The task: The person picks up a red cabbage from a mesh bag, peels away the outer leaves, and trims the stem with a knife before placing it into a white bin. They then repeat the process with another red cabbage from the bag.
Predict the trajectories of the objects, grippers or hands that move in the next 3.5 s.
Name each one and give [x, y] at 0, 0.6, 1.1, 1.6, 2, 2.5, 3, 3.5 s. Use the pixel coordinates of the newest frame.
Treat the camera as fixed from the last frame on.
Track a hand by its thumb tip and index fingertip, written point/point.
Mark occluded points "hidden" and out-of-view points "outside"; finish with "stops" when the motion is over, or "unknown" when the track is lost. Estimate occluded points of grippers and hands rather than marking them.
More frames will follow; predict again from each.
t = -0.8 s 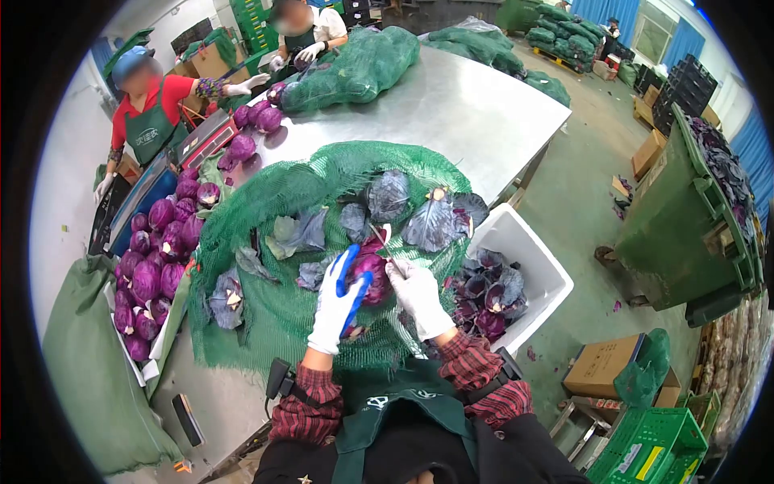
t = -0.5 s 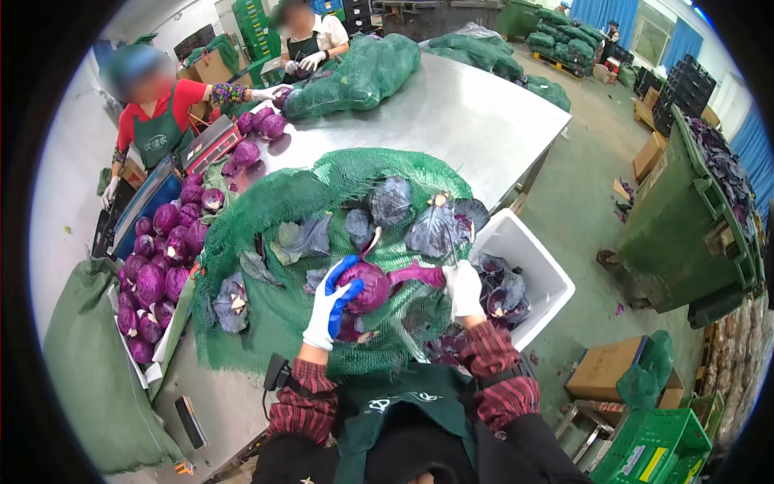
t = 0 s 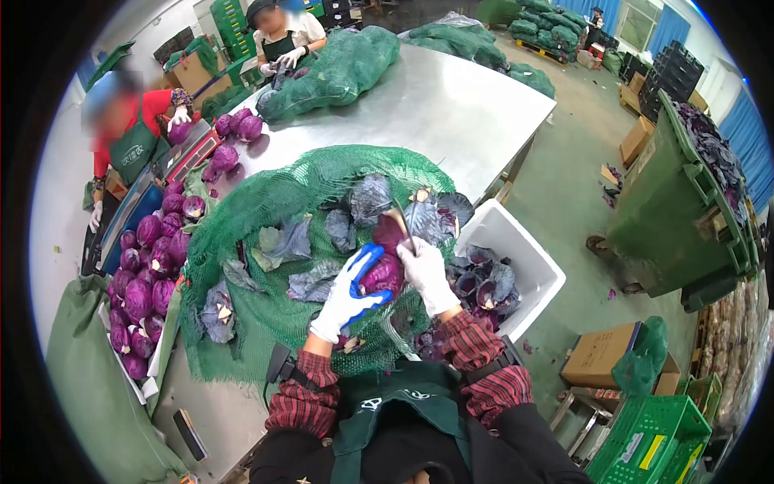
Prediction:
red cabbage: [380, 275] [378, 278] [336, 264] [369, 274] [367, 267] [372, 265] [379, 267] [381, 268]
knife: [404, 230] [400, 249] [473, 251] [412, 250] [399, 264] [406, 275] [401, 261] [388, 264]
purple cabbage leaf: [388, 232] [423, 235] [423, 235] hidden hidden hidden hidden hidden
left hand: [389, 298]/[378, 252] [385, 301]/[367, 258] [305, 265]/[333, 249] [355, 290]/[343, 251] [368, 274]/[355, 236] [373, 270]/[363, 232] [382, 275]/[368, 233] [385, 286]/[366, 240]
right hand: [399, 246]/[403, 245] [396, 277]/[399, 282] [454, 275]/[466, 262] [397, 257]/[393, 278] [407, 274]/[401, 284] [410, 289]/[413, 292] [408, 286]/[410, 270] [397, 277]/[410, 261]

